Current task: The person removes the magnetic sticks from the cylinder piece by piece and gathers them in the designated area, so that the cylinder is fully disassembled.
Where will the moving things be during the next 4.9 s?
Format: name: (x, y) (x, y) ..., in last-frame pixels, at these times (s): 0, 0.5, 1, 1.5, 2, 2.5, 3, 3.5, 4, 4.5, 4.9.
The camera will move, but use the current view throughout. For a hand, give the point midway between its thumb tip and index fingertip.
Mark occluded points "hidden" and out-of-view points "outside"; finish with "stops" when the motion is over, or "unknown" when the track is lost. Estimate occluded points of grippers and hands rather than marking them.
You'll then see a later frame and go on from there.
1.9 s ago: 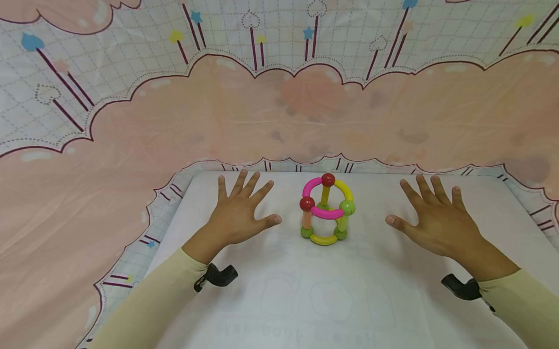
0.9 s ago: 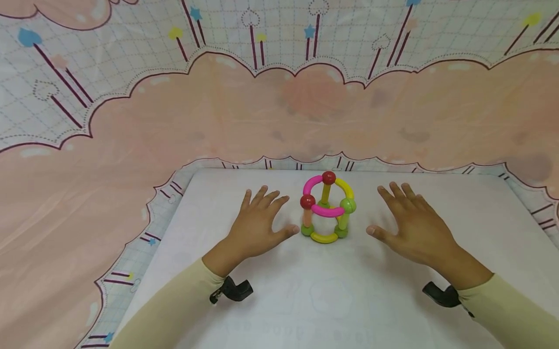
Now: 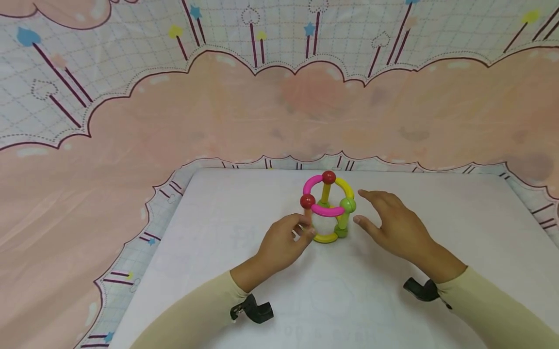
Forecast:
pink curved magnetic stick: (328, 211) (328, 211) (328, 212) (327, 212) (326, 211) (325, 212) (322, 216) (315, 218) (308, 219) stops
left hand: (308, 228) (328, 225) (335, 215) (333, 209) (333, 209) (331, 210) (329, 216) (321, 222) (309, 230) (300, 231) (299, 232)
right hand: (351, 207) (343, 209) stops

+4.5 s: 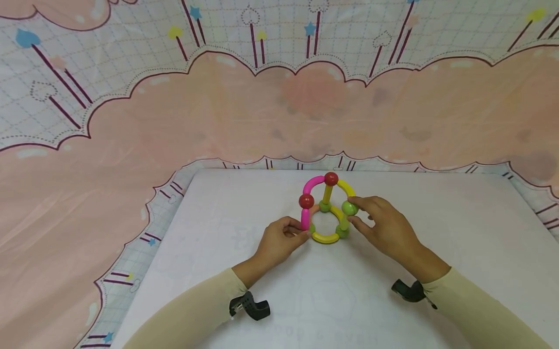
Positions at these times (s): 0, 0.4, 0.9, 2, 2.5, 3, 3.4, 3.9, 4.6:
pink curved magnetic stick: (306, 219) (306, 220) (306, 220) (308, 224) (315, 227) (317, 229) (318, 228) (322, 230) (335, 231)
pink curved magnetic stick: (311, 183) (311, 183) (311, 183) (310, 185) (309, 187) (310, 189) (310, 189) (306, 193) (308, 200)
red magnetic ball: (306, 202) (306, 202) (306, 202) (308, 204) (311, 209) (313, 210) (313, 210) (315, 212) (324, 215)
right hand: (343, 213) (344, 210) (346, 223) (334, 235) (334, 234) (338, 234) (341, 237) (336, 232) (338, 225)

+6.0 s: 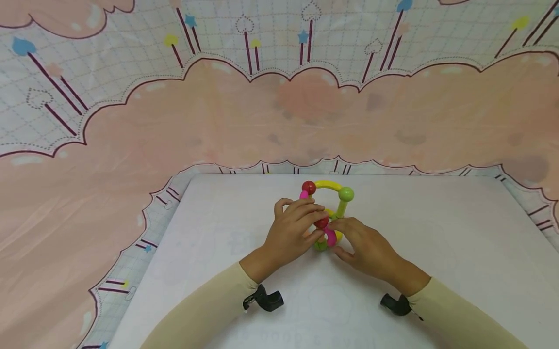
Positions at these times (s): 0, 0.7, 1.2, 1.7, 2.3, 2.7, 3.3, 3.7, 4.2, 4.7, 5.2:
pink curved magnetic stick: (331, 237) (335, 238) (336, 240) (342, 238) (363, 233) (375, 230) (388, 227) (398, 230) (404, 238) (407, 240) (409, 239)
right hand: (324, 240) (326, 241) (326, 242) (331, 240) (351, 235) (364, 232) (378, 230) (386, 232) (393, 239) (396, 242) (397, 242)

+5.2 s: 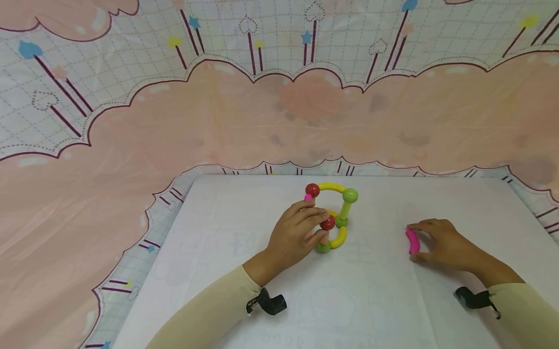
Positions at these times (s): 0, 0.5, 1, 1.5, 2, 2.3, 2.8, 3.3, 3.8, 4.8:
pink curved magnetic stick: (414, 241) (425, 242) stops
pink curved magnetic stick: (308, 198) (308, 198) (308, 198) (308, 198) (308, 198) (308, 198) (309, 208) (312, 212) stops
right hand: (402, 244) (412, 245) (402, 241) (366, 243) (349, 245) (342, 244) (338, 240) (339, 237) (339, 228) (325, 226)

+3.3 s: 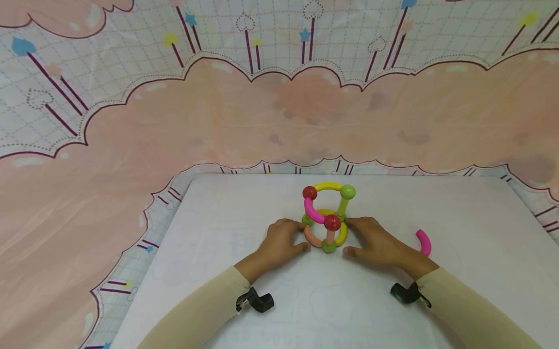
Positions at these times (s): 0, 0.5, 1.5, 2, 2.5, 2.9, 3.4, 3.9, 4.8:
left hand: (303, 236) (302, 223) (316, 215) (318, 219) (317, 220) (315, 219) (305, 212) (305, 214) (296, 216)
right hand: (337, 237) (338, 228) (324, 226) stops

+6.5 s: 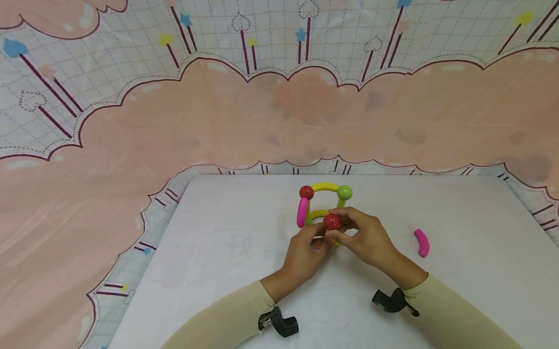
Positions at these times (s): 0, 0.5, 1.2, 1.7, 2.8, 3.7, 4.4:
red magnetic ball: (332, 222) (331, 221) (337, 219) (360, 208) (372, 191) (369, 183) (369, 183)
right hand: (324, 226) (324, 225) (329, 221) (351, 210) (365, 189) (363, 183) (364, 183)

